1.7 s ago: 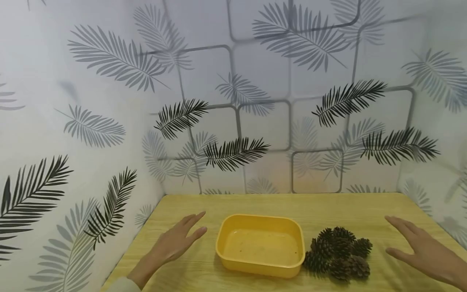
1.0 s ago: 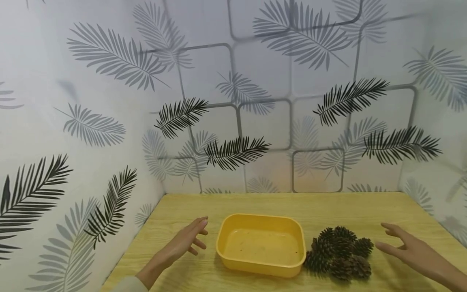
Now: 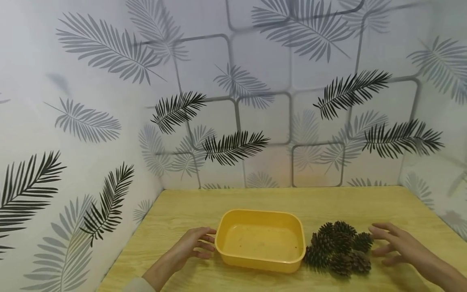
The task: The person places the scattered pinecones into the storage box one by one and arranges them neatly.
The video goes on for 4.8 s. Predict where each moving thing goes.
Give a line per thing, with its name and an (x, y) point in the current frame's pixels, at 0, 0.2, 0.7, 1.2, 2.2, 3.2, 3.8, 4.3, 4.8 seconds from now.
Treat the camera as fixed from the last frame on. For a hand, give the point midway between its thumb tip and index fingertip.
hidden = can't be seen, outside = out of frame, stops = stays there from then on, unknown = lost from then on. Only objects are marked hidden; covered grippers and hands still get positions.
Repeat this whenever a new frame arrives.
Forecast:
small dark pinecone: (363, 242) (363, 242) (362, 243) (363, 243) (363, 228) (345, 217) (330, 208) (319, 205) (302, 206)
right hand: (362, 218) (361, 220) (352, 227) (354, 229) (356, 213) (337, 204) (324, 195) (313, 192) (297, 193)

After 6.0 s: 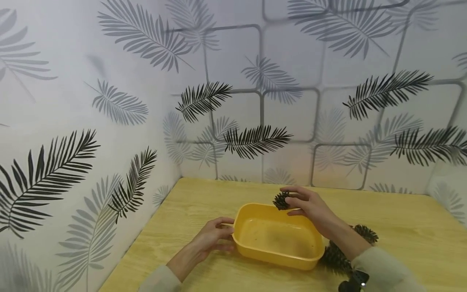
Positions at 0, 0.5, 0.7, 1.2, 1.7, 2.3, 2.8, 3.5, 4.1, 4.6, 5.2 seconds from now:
small dark pinecone: (282, 200) (271, 201) (267, 203) (258, 210) (255, 217) (248, 223) stops
right hand: (281, 189) (268, 192) (264, 194) (255, 201) (252, 211) (252, 211) (253, 213) (255, 211) (257, 205) (265, 200) (277, 203)

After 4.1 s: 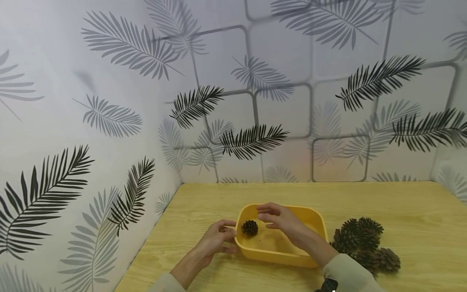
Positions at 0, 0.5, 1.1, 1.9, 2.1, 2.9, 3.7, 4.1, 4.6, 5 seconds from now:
right hand: (257, 206) (264, 200) (276, 202) (295, 201) (301, 201) (330, 205) (365, 212) (376, 216) (382, 225) (383, 232)

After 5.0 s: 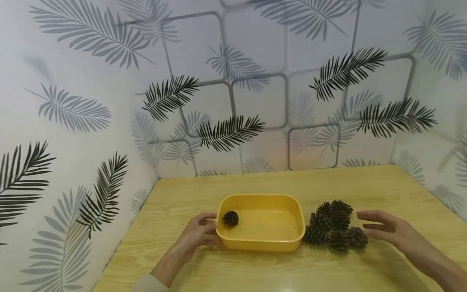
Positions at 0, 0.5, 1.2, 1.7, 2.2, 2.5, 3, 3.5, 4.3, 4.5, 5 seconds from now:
brown pinecone: (357, 238) (357, 238) (355, 238) (355, 237) (360, 232) (362, 228) (358, 224) (349, 219) (331, 213) (323, 211) (309, 211)
right hand: (351, 214) (350, 219) (345, 223) (345, 224) (350, 217) (351, 214) (347, 210) (339, 205) (320, 199) (314, 198) (301, 197)

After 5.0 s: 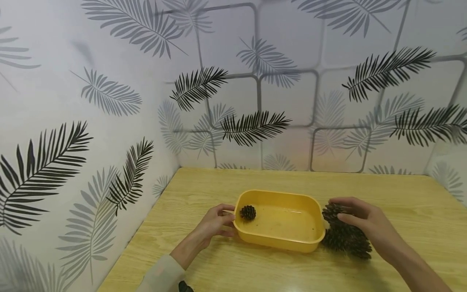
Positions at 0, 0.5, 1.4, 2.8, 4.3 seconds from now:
brown pinecone: (334, 214) (320, 212) (294, 215) (266, 219) (251, 226)
right hand: (326, 200) (314, 198) (290, 202) (263, 206) (248, 217)

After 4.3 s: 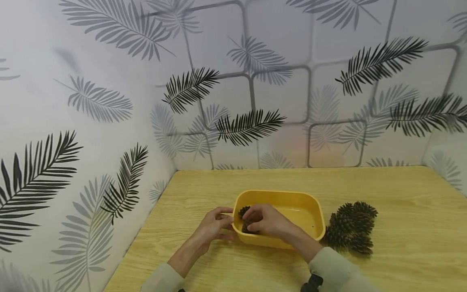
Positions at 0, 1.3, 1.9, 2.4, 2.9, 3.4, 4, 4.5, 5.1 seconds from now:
right hand: (246, 218) (253, 210) (262, 204) (272, 200) (280, 198) (291, 198) (305, 196) (320, 196) (339, 199)

